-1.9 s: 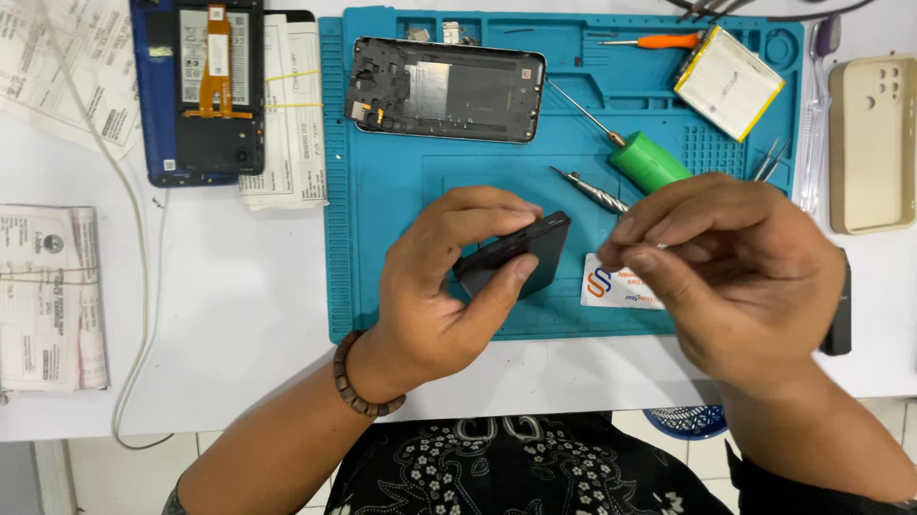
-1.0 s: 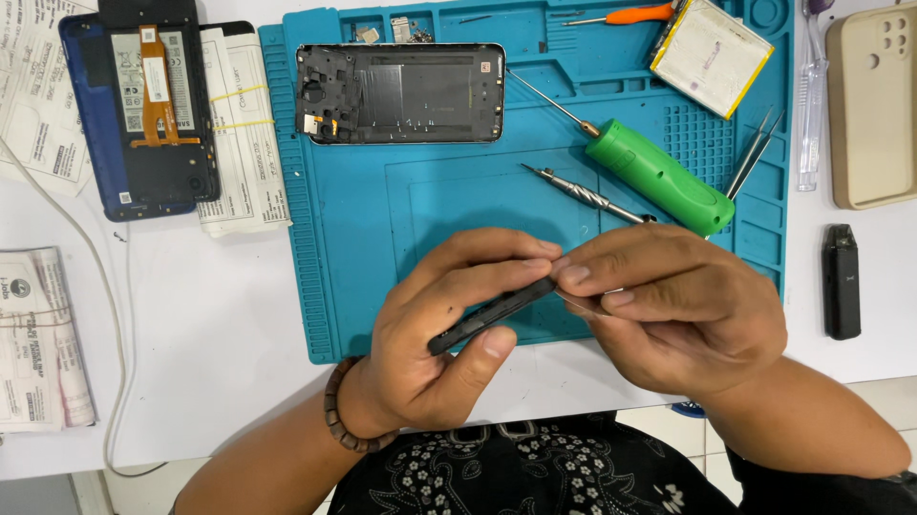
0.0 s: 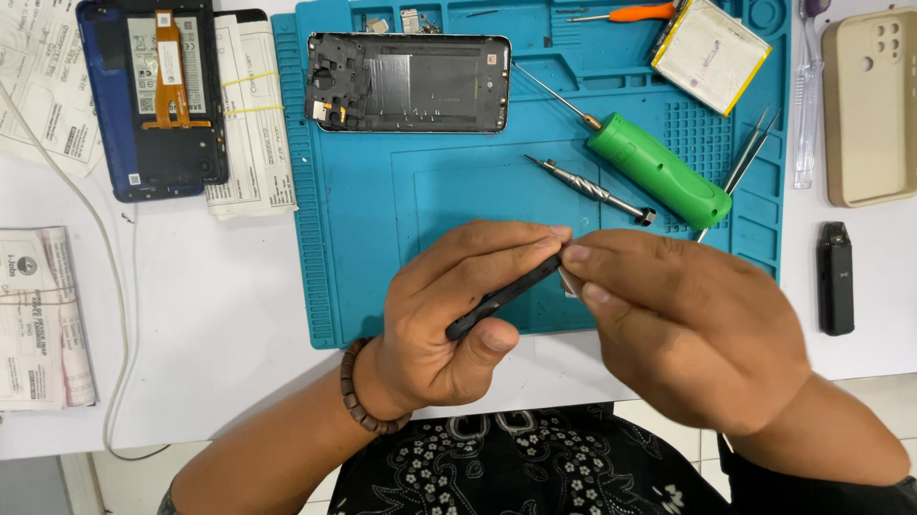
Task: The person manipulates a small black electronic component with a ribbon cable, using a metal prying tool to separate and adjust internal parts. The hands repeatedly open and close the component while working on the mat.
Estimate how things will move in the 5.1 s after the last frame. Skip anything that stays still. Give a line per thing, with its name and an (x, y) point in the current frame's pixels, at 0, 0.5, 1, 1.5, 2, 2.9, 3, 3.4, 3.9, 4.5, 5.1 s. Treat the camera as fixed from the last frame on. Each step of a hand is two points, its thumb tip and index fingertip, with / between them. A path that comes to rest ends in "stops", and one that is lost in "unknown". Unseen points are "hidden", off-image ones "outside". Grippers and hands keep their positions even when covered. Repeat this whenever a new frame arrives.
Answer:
black phone frame with orange ribbon cable: (504, 295) (517, 318) (518, 331) (511, 334) (520, 340) (529, 343) (530, 346) (546, 343) (550, 339) (556, 343) (568, 345)
thin metal prying pick: (572, 283) (598, 310) (600, 332) (594, 350) (596, 367) (591, 389) (593, 393) (602, 389) (596, 387) (614, 382) (619, 381)
left hand: (505, 334)/(550, 246) (509, 377)/(569, 280) (509, 398)/(571, 299) (524, 378)/(521, 302) (563, 369)/(537, 375) (546, 395)/(539, 390) (549, 398)/(543, 395) (572, 410)/(554, 397) (578, 407)/(561, 385) (568, 389)/(559, 383) (577, 387)/(565, 380)
right hand: (617, 293)/(595, 290) (623, 307)/(616, 308) (635, 328)/(618, 330) (630, 362)/(604, 346) (617, 373)/(616, 364) (618, 402)/(617, 390) (619, 399)/(625, 394) (599, 398)/(626, 391) (590, 387)/(625, 390) (631, 380)/(644, 386) (636, 386)/(633, 383)

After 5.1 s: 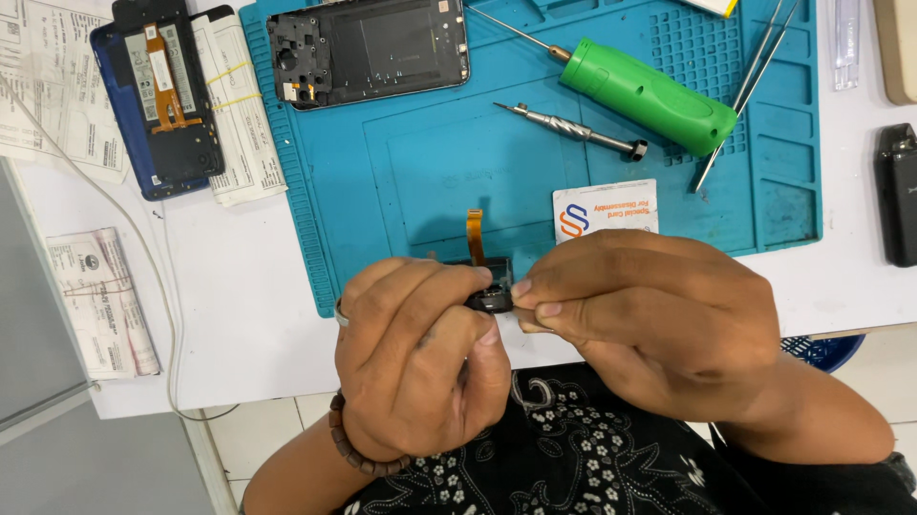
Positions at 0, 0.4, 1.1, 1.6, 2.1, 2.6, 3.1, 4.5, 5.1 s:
black phone frame with orange ribbon cable: (473, 285) (465, 283) (446, 295) (450, 305) (452, 304) (452, 301) (458, 297) (423, 301) (420, 309)
thin metal prying pick: (529, 319) (521, 309) (517, 326) (515, 339) (513, 338) (513, 337) (522, 328) (496, 322) (496, 331)
left hand: (479, 326)/(477, 322) (467, 321)/(460, 321) (428, 331)/(433, 334) (436, 344)/(434, 345) (438, 337)/(433, 343) (441, 332)/(436, 338) (444, 324)/(441, 332) (419, 321)/(393, 329) (407, 336)/(396, 332)
right hand: (548, 323)/(545, 319) (543, 303)/(550, 312) (536, 328)/(542, 332) (539, 351)/(536, 338) (531, 349)/(534, 340) (529, 348)/(536, 337) (531, 333)/(538, 322) (507, 319)/(512, 319) (498, 323)/(513, 324)

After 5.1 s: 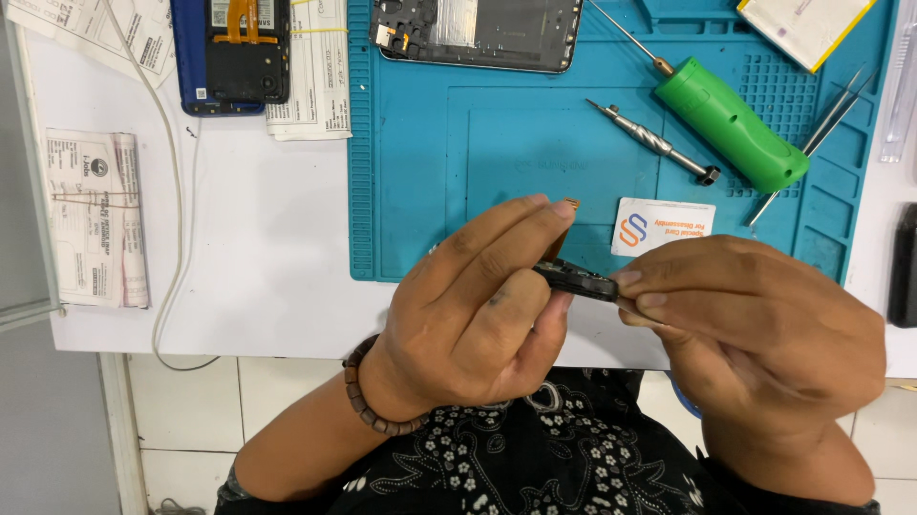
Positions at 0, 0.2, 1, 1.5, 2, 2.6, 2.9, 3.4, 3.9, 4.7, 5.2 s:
black phone frame with orange ribbon cable: (560, 276) (562, 278) (563, 257) (579, 260) (581, 267) (586, 263) (588, 266) (586, 266) (582, 267) (563, 266) (561, 261)
thin metal prying pick: (633, 312) (635, 314) (631, 293) (631, 294) (629, 301) (626, 294) hidden hidden hidden (603, 288) (598, 285)
left hand: (561, 298)/(532, 295) (558, 300)/(530, 298) (559, 269)/(551, 288) (578, 281)/(557, 283) (580, 290)/(553, 295) (584, 288)/(566, 294) (578, 293)/(545, 302) (559, 292)/(529, 299) (558, 292)/(533, 296) (541, 289)/(514, 295) (541, 284)/(511, 289)
right hand: (643, 303)/(650, 308) (649, 301)/(651, 309) (641, 287)/(645, 285) (631, 293)/(636, 284) (634, 300)/(626, 289) (642, 287)/(625, 281) (649, 293)/(612, 283) (675, 289)/(614, 285) (673, 291)/(607, 282) (606, 283)/(601, 277) (606, 285)/(596, 273)

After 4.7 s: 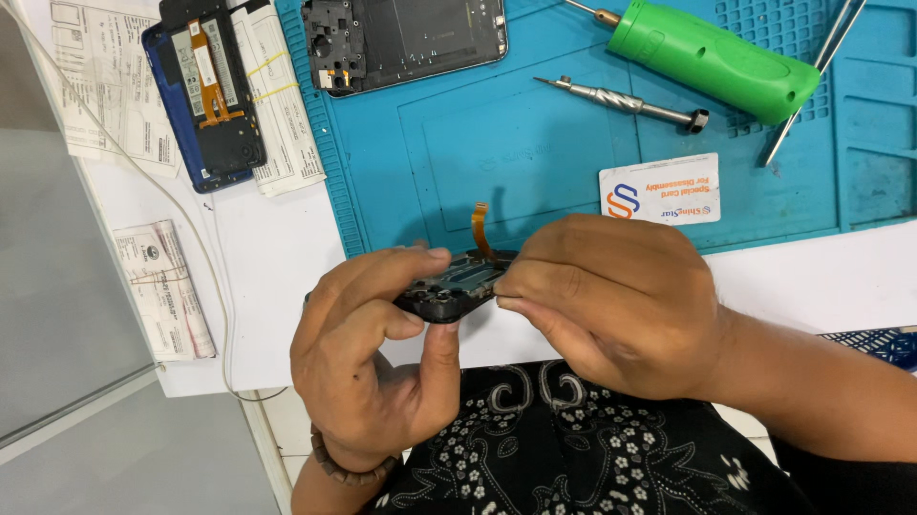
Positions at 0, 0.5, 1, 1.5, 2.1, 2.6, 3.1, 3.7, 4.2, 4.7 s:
black phone frame with orange ribbon cable: (457, 283) (452, 280) (439, 282) (442, 286) (452, 278) (460, 276) (449, 276) (453, 259) (470, 247) (470, 257)
thin metal prying pick: (506, 298) (497, 296) hidden hidden (505, 309) (514, 292) (512, 294) (524, 268) (545, 251) (547, 267)
left hand: (442, 310)/(404, 325) (435, 308)/(400, 319) (418, 308)/(376, 321) (424, 313)/(381, 324) (448, 292)/(420, 308) (455, 296)/(431, 304) (457, 285)/(422, 304) (480, 262)/(417, 283) (484, 253)/(432, 275) (489, 266)/(433, 283)
right hand: (505, 293)/(506, 285) (502, 295)/(498, 282) (511, 287)/(501, 281) (523, 290)/(511, 280) (540, 296)/(502, 283) (525, 290)/(527, 268) (541, 266)/(520, 275) (542, 249)/(540, 254) (554, 236)/(560, 243) (552, 248)/(558, 253)

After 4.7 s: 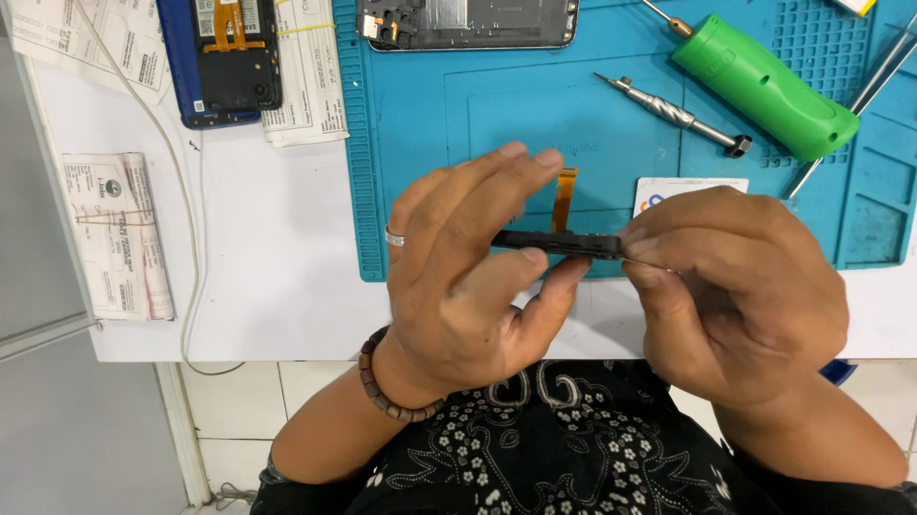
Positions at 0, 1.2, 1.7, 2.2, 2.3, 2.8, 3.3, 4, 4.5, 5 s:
black phone frame with orange ribbon cable: (557, 243) (466, 309) (465, 301) (480, 318) (477, 322) (473, 354) (490, 366) (489, 367) (490, 328) (478, 337)
thin metal prying pick: (645, 263) hidden hidden hidden hidden hidden (537, 213) stops
left hand: (580, 255)/(536, 264) (452, 375)/(389, 377) (474, 363)/(396, 360) (506, 379)/(429, 381) (504, 380)/(437, 390) (436, 382)/(392, 323) (462, 382)/(403, 323) (476, 380)/(421, 316) (443, 383)/(396, 309) (432, 381)/(399, 308)
right hand: (643, 246)/(644, 252) (485, 399)/(472, 396) (492, 405)/(479, 392) (566, 229)/(537, 221) (541, 217)/(517, 199) (479, 356)/(452, 327) (490, 352)/(412, 341) (490, 352)/(425, 355) (554, 368)/(523, 368) (577, 333)/(504, 317)

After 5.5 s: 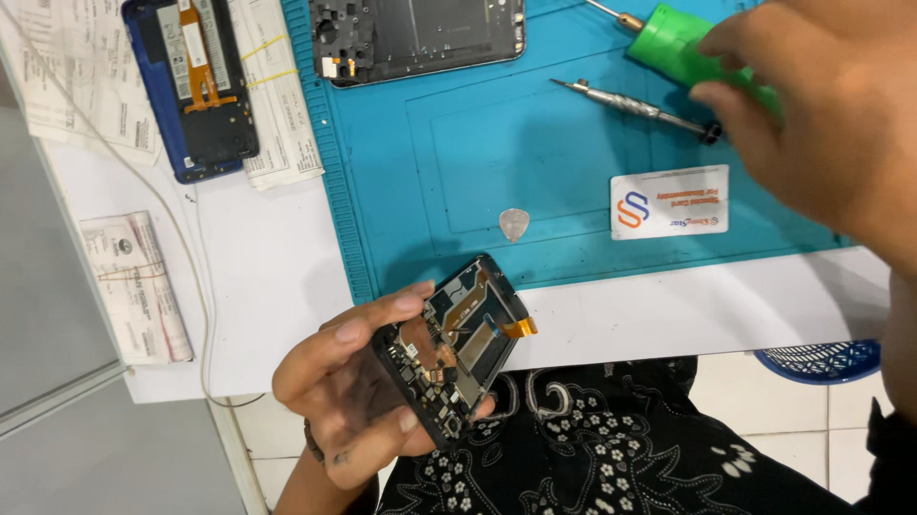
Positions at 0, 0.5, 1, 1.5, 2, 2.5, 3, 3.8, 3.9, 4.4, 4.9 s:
black phone frame with orange ribbon cable: (451, 348) (447, 336) (430, 335) (445, 335) (439, 346) (442, 344) (455, 356) (442, 382) (450, 380) (445, 371) (441, 377)
long metal tweezers: (806, 115) (832, 82) (761, 144) (656, 235) (538, 288) (491, 279) (552, 220) (564, 210) (548, 196) (488, 172) (493, 196)
left hand: (478, 393)/(412, 425) (485, 381)/(409, 405) (461, 383)/(394, 402) (411, 403)/(353, 347) (408, 408)/(360, 350) (395, 418)/(368, 347) (492, 411)/(427, 401) (465, 406)/(417, 393) (473, 402)/(425, 385) (479, 395)/(409, 384) (459, 410)/(414, 380)
right hand: (696, 78)/(718, 52) (854, 48)/(863, 41) unknown

